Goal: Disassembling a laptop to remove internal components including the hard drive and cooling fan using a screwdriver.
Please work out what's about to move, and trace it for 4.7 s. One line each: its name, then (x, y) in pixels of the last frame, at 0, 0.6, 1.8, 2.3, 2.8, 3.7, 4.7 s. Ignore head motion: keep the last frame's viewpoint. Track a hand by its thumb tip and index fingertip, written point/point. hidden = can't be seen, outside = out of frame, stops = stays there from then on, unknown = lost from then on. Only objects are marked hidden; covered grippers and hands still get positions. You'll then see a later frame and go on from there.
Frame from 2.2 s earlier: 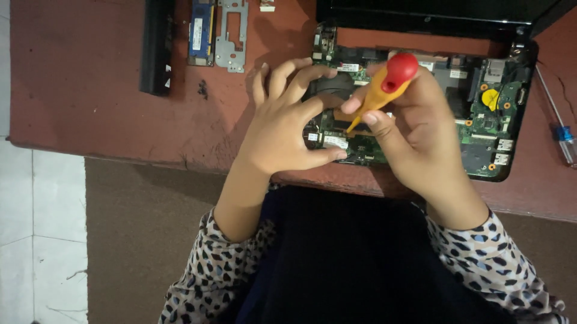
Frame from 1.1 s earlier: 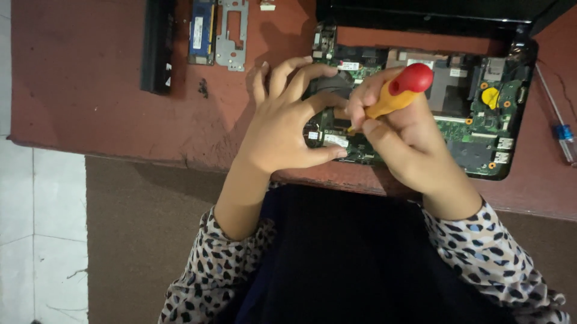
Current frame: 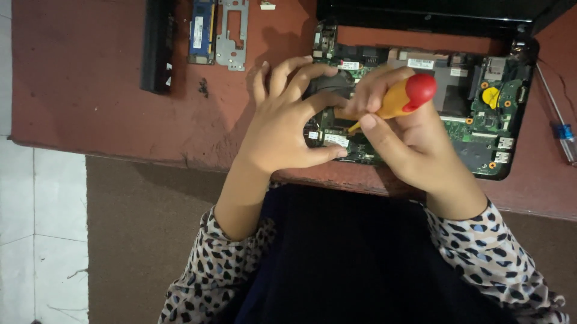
yellow screwdriver with red cap: (394, 103) (380, 100) (463, 71) (457, 73) (396, 107) (376, 104) (340, 101)
left hand: (345, 152)/(341, 108) (345, 154)/(341, 109) (261, 61)/(259, 64) (258, 65)/(262, 62) (332, 149)/(324, 119) (332, 152)/(328, 108) (333, 151)/(331, 109)
right hand: (362, 114)/(367, 108) (369, 118)/(371, 76) (447, 80)/(480, 43) (433, 84)/(477, 37) (370, 121)/(376, 90) (350, 121)/(355, 93) (319, 130)/(334, 94)

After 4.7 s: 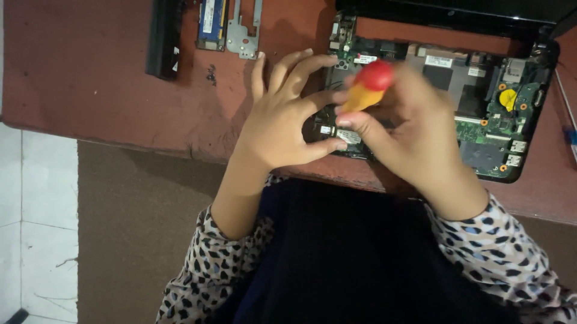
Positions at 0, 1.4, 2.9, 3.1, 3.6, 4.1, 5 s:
yellow screwdriver with red cap: (363, 94) (376, 104) (369, 92) (374, 100) (364, 90) (378, 107) (368, 109)
left hand: (345, 147)/(346, 103) (342, 144)/(339, 107) (342, 145)/(339, 104) (344, 144)/(343, 101) (343, 145)/(341, 103) (343, 145)/(344, 106) (347, 133)/(338, 102)
right hand: (339, 124)/(357, 86) (339, 112)/(344, 112) (348, 108)/(339, 106) (340, 116)/(342, 110) (355, 111)/(342, 85) (339, 125)/(346, 118) (341, 127)/(350, 90)

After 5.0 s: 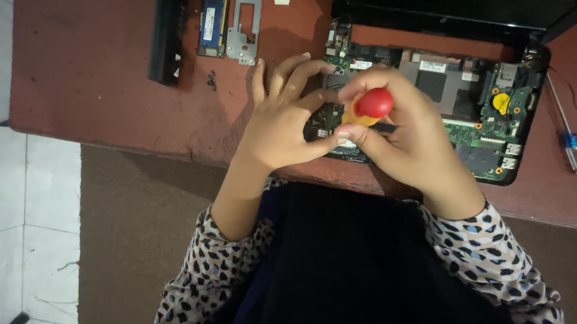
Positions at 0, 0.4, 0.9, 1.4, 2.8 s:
yellow screwdriver with red cap: (363, 111) (362, 92) (375, 109) (363, 92) (417, 85)
right hand: (338, 129)/(346, 93) (349, 112)/(339, 85) (338, 123)/(346, 111) (349, 112)/(341, 80) (381, 98)/(391, 84)

